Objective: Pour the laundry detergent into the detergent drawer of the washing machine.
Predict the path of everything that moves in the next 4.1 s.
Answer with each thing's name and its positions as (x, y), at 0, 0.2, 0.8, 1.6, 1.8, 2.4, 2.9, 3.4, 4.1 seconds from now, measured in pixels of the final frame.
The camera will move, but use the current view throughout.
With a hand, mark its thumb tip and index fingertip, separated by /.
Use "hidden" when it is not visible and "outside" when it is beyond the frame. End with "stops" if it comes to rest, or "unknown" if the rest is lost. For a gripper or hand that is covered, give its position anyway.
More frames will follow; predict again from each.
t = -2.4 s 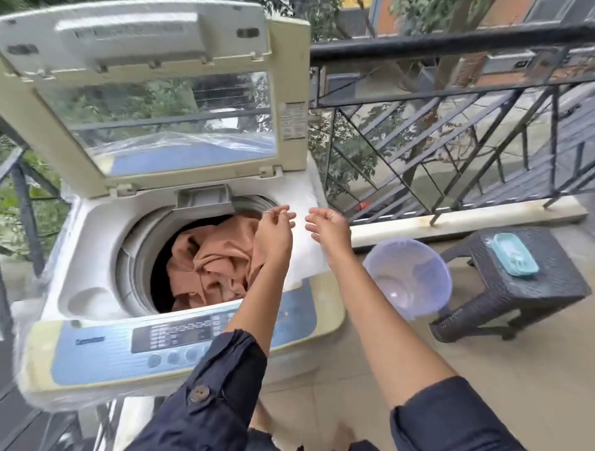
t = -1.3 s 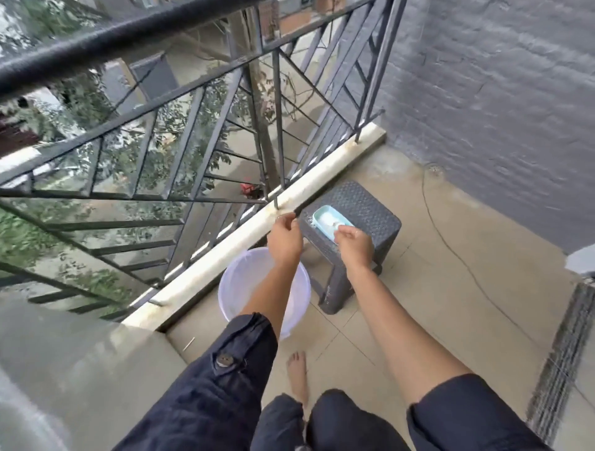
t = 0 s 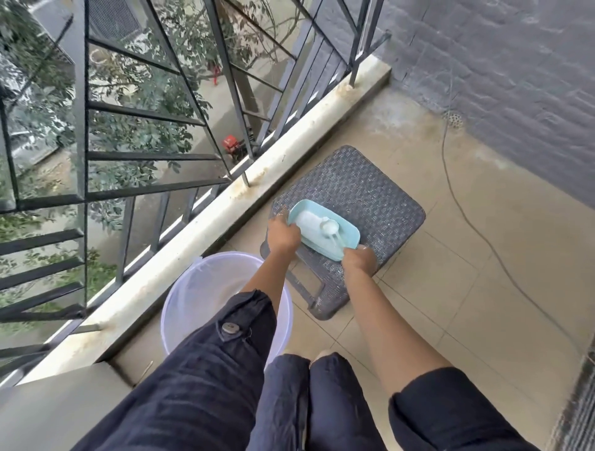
light teal detergent tub: (324, 230) (322, 231) (255, 236) hidden hidden hidden hidden hidden hidden
left hand: (291, 226)/(287, 213) (284, 226)/(280, 222) (148, 235)/(165, 254) unknown
right hand: (345, 252)/(350, 251) (356, 255)/(355, 246) (333, 244)/(328, 225) unknown

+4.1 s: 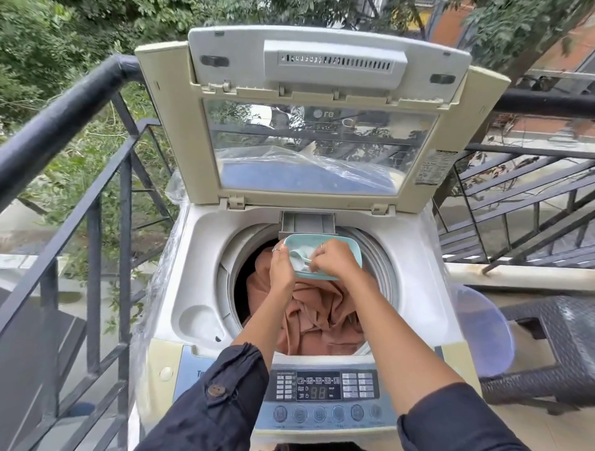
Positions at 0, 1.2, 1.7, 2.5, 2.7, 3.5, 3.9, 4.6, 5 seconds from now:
small pale green scoop: (301, 258) (321, 201) (323, 188) (304, 244) (310, 245) (298, 266) (317, 234) (327, 193) (328, 186)
right hand: (314, 270)/(313, 265) (335, 207)/(329, 204) (339, 195)/(335, 189) (323, 252)/(321, 251) (329, 254)/(327, 255) (312, 270)/(315, 264) (329, 244)/(332, 241) (336, 202)/(336, 207) (335, 194)/(335, 195)

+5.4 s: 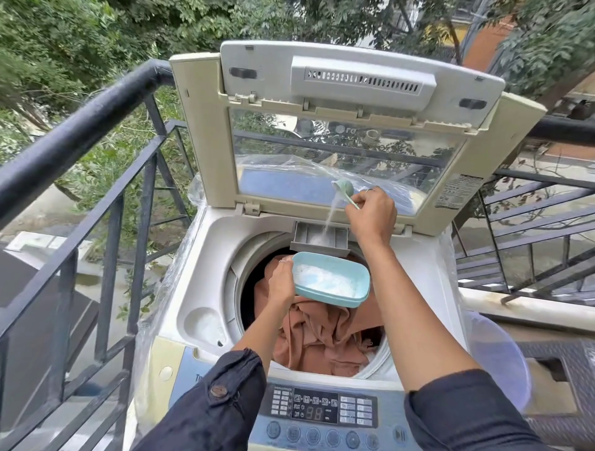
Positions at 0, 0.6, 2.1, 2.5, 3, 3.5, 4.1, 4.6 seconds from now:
light teal detergent tub: (331, 280) (325, 276) (489, 319) outside outside outside outside outside
small pale green scoop: (346, 191) (344, 203) outside stops
left hand: (291, 259)/(301, 258) (284, 259)/(296, 257) (441, 296)/(435, 295) (555, 338)/(544, 339) outside outside outside outside
right hand: (353, 202)/(352, 201) (353, 217)/(352, 213) (542, 326)/(539, 326) outside outside outside outside outside

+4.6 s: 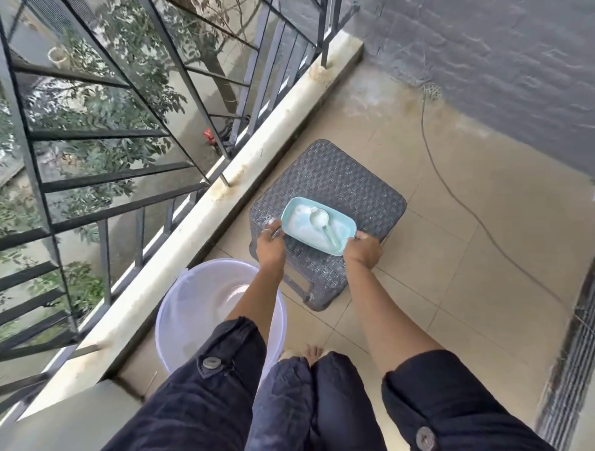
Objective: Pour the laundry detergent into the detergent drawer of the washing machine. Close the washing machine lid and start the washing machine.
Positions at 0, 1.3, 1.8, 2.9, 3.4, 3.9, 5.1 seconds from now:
light teal detergent tub: (319, 226) (309, 235) (309, 235) hidden hidden hidden hidden
left hand: (282, 239)/(283, 226) (129, 218)/(189, 226) unknown
right hand: (355, 239)/(358, 235) (269, 190)/(275, 225) unknown

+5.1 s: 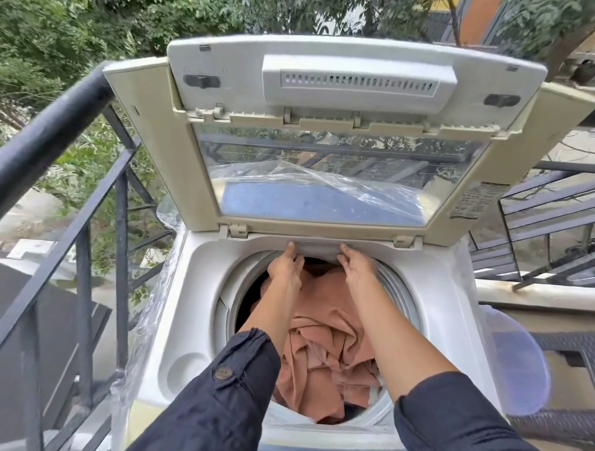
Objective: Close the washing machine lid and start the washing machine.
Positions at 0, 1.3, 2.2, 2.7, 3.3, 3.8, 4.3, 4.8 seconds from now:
washing machine lid with window: (335, 153) (338, 160) (339, 161) (339, 161) (340, 178) (338, 218) (328, 296) (322, 319)
left hand: (296, 242)/(294, 250) (240, 41)/(226, 144) unknown
right hand: (336, 247)/(344, 248) (522, 41)/(448, 109) unknown

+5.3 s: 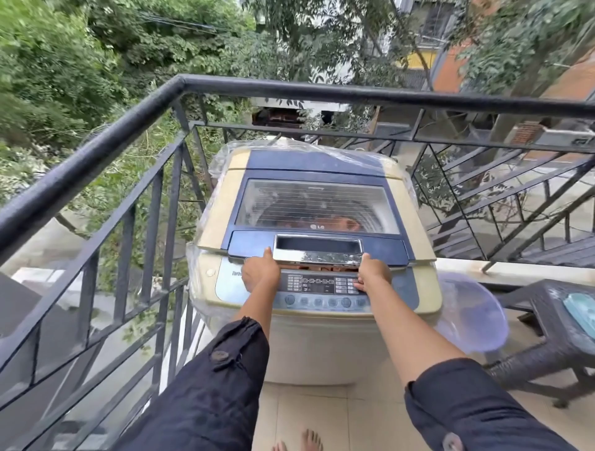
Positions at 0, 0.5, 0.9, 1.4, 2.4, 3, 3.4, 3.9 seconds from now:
left hand: (267, 249)/(257, 267) (268, 249)/(261, 271) (268, 257)/(258, 271) (266, 262)/(262, 272) (276, 298)/(273, 283) (256, 326)/(253, 292) (254, 335)/(256, 297) (257, 334)/(260, 300)
right hand: (366, 255)/(359, 271) (364, 256)/(362, 274) (366, 270)/(361, 279) (366, 275)/(364, 278) (383, 298)/(377, 291) (315, 327)/(296, 306) (307, 333)/(290, 313) (299, 326)/(289, 305)

